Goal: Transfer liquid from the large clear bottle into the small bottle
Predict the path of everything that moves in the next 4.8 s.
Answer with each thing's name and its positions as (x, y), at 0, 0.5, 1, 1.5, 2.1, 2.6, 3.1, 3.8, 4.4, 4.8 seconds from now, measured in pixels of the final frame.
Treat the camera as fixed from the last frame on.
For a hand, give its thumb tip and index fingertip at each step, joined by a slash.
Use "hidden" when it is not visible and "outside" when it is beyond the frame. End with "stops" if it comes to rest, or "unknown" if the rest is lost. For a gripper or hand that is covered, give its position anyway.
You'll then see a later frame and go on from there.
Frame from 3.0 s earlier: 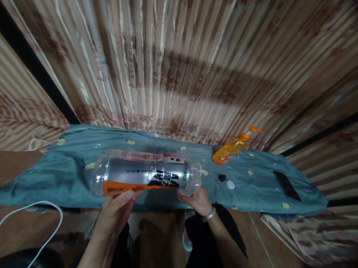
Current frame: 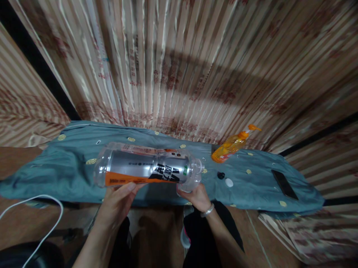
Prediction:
left hand: (137, 179)/(137, 161) (136, 180)/(137, 164) (135, 180)/(137, 163) (136, 180)/(137, 163) (137, 181)/(137, 163) (135, 183)/(137, 173) (135, 183)/(135, 175) (136, 182)/(135, 171) stops

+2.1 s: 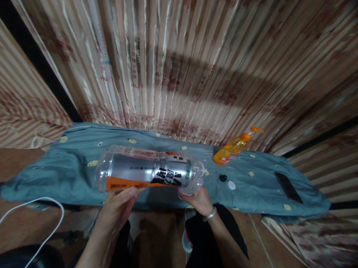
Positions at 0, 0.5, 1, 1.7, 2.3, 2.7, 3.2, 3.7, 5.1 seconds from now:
left hand: (138, 184)/(138, 165) (137, 187)/(138, 176) (137, 187)/(137, 178) (137, 186)/(136, 174) (137, 185)/(136, 173) (136, 186)/(135, 174) (136, 186)/(135, 171) (136, 186)/(136, 169) (136, 187)/(137, 174)

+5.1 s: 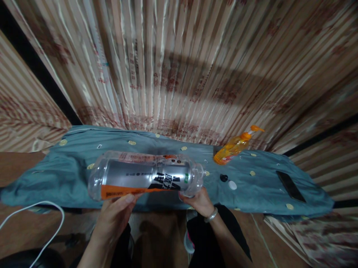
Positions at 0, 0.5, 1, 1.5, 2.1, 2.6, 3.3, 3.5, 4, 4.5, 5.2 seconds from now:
left hand: (134, 190)/(136, 177) (135, 190)/(137, 174) (136, 191)/(138, 175) (136, 191)/(136, 179) (136, 190)/(138, 178) (135, 191)/(136, 179) (137, 192)/(138, 185) (137, 191)/(138, 187) (136, 191)/(140, 178) (137, 192)/(139, 175) (137, 191)/(141, 176)

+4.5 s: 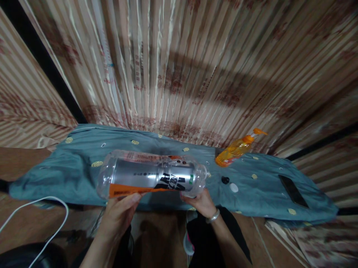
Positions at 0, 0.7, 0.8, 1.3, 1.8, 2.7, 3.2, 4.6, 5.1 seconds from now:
large clear plastic bottle with silver and orange label: (152, 174) (152, 174) (151, 174) (151, 174) (151, 175) (150, 174) (149, 179) stops
left hand: (141, 190)/(143, 173) (141, 189)/(145, 175) (142, 190)/(145, 177) (141, 190)/(143, 178) (141, 190)/(144, 174) (142, 190)/(145, 178) (141, 190)/(137, 184) (138, 193)/(132, 182) (140, 191)/(137, 182)

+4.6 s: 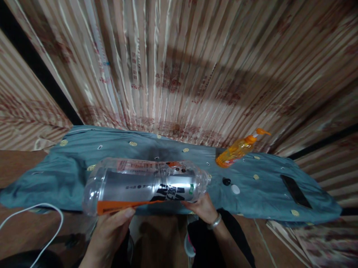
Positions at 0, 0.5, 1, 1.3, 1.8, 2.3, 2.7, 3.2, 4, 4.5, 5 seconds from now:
left hand: (134, 202)/(127, 189) (136, 200)/(133, 189) (138, 202)/(132, 195) (136, 201)/(132, 196) (136, 202)/(137, 193) (134, 200)/(129, 183) (136, 202)/(139, 182) (134, 201)/(139, 183) (137, 201)/(140, 184) (137, 201)/(140, 181) (136, 201)/(139, 183)

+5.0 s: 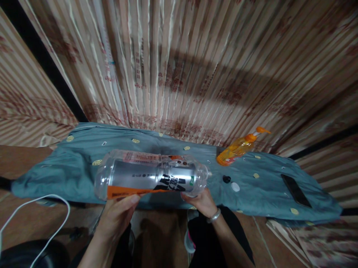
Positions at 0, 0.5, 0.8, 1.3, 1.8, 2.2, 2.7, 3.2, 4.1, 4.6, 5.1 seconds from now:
left hand: (140, 191)/(142, 176) (140, 190)/(141, 171) (139, 191)/(141, 171) (140, 192)/(142, 174) (140, 190)/(142, 172) (140, 193)/(141, 176) (141, 191)/(141, 173) (140, 193)/(145, 177) (142, 192)/(145, 179) (141, 191)/(142, 183) (140, 191)/(141, 180)

